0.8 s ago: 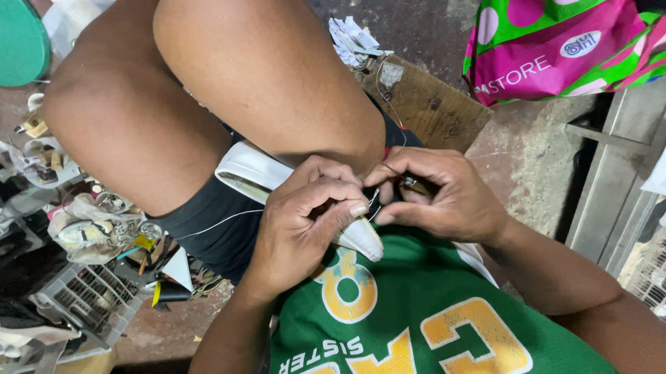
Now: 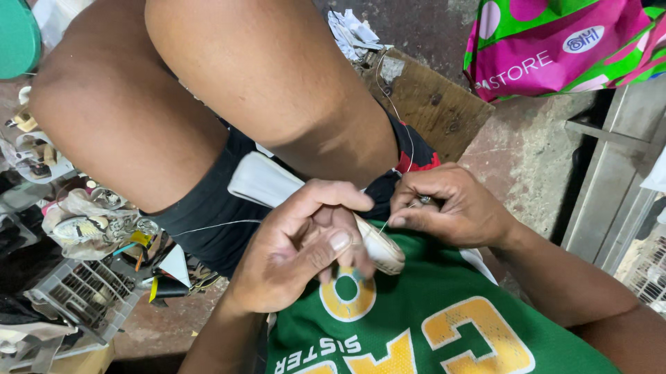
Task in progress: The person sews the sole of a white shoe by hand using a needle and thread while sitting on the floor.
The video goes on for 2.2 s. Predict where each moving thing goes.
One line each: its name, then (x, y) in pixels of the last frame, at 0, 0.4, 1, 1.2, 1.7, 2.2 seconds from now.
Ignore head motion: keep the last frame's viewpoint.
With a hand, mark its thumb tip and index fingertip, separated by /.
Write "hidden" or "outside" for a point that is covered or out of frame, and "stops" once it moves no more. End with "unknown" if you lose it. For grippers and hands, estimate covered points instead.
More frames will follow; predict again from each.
white shoe: (314, 213) (310, 210) (309, 205) (312, 203) (325, 195) (318, 197)
sewing needle tool (awl): (425, 199) (441, 210) (444, 213) (445, 214) (448, 217) (425, 220)
white thread: (387, 220) (409, 159) (430, 149) (423, 166) (411, 207) (405, 211)
left hand: (349, 233)/(367, 193) (392, 270)/(388, 173) (404, 268)/(378, 153) (411, 256)/(383, 139) (271, 214)/(277, 201) (322, 233)/(282, 249)
right hand: (397, 222)/(403, 218) (403, 231)/(406, 224) (638, 26)/(633, 6) (485, 179)/(464, 159) (419, 256)/(398, 195) (390, 256)/(373, 203)

